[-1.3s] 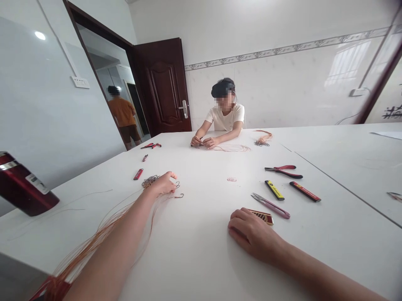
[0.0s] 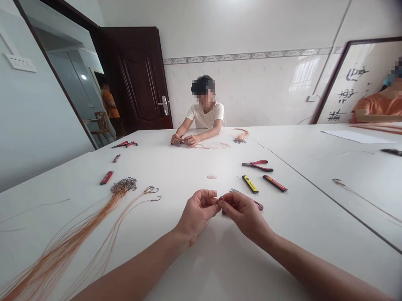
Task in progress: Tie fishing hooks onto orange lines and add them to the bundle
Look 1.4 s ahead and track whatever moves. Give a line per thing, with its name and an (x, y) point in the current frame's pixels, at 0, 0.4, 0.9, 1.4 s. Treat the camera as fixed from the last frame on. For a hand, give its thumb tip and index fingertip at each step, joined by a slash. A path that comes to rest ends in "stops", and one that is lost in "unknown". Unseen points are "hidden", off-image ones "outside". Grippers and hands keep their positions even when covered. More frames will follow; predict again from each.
left hand: (222, 204)/(216, 195) (218, 208)/(214, 199) stops
right hand: (221, 202)/(221, 205) (220, 204)/(221, 211) (226, 208)/(221, 207) (219, 208)/(216, 208)

